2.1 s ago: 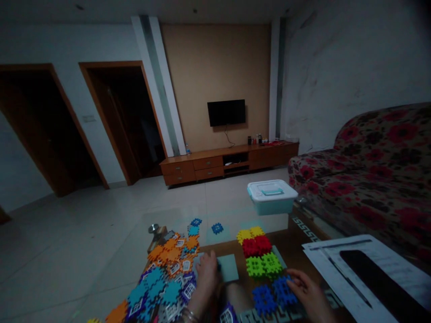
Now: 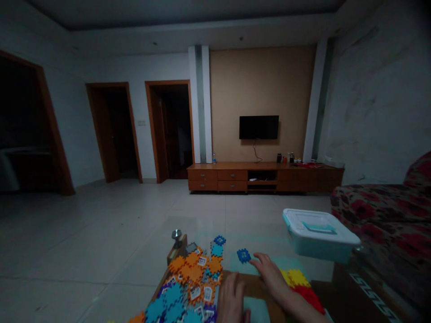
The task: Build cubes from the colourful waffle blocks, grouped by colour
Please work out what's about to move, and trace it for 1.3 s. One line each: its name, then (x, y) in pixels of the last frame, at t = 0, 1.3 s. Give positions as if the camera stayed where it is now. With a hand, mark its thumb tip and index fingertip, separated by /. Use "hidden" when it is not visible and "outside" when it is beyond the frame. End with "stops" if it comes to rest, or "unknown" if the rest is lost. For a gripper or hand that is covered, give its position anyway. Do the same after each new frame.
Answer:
dark blue waffle block: (244, 256) outside
left hand: (235, 303)/(239, 278) outside
right hand: (267, 279)/(250, 265) outside

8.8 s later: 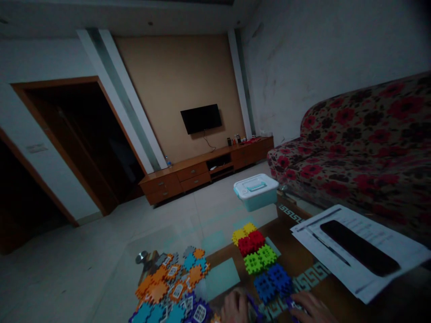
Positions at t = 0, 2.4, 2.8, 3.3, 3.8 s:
left hand: (239, 314)/(246, 299) outside/(251, 309) outside/(285, 318) (239, 322)/(238, 299) outside/(162, 316)

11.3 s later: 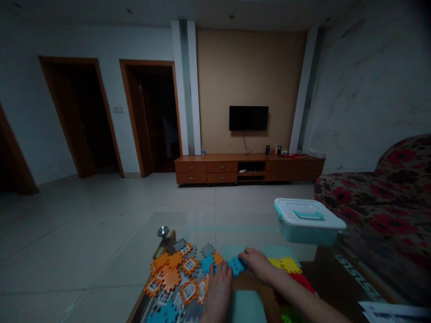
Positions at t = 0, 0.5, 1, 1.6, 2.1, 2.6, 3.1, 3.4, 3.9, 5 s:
light blue waffle block: (236, 266) (231, 273) (231, 273) hidden hidden hidden hidden hidden hidden hidden
light blue waffle block: (214, 273) (214, 273) (214, 273) (208, 274) (210, 276) (252, 274) (251, 275) (252, 279) hidden hidden
light blue waffle block: (207, 263) (207, 263) (207, 263) (201, 258) (198, 264) (230, 272) (232, 278) (239, 279) hidden hidden
left hand: (224, 278)/(232, 272) (229, 285)/(237, 278) (224, 302)/(235, 299) (198, 276)/(207, 266) (190, 274)/(198, 257) (224, 285)/(228, 266) (228, 298)/(234, 274) (237, 299)/(241, 267) (183, 322)/(195, 281) outside/(200, 278)
right hand: (251, 270)/(241, 262) (252, 272)/(242, 265) (258, 282)/(246, 275) (210, 301)/(207, 270) (223, 283)/(211, 267) (262, 280)/(249, 267) (261, 289)/(248, 270) (261, 292)/(246, 270) (228, 315)/(213, 297) (249, 278)/(237, 265)

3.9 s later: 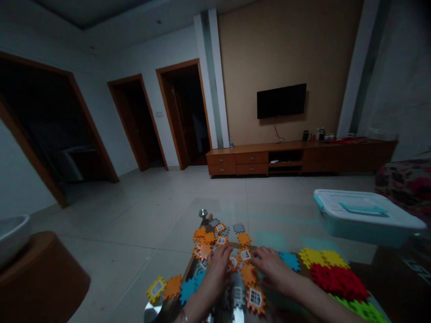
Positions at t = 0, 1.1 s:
right hand: (263, 282)/(248, 266) (283, 257)/(270, 245)

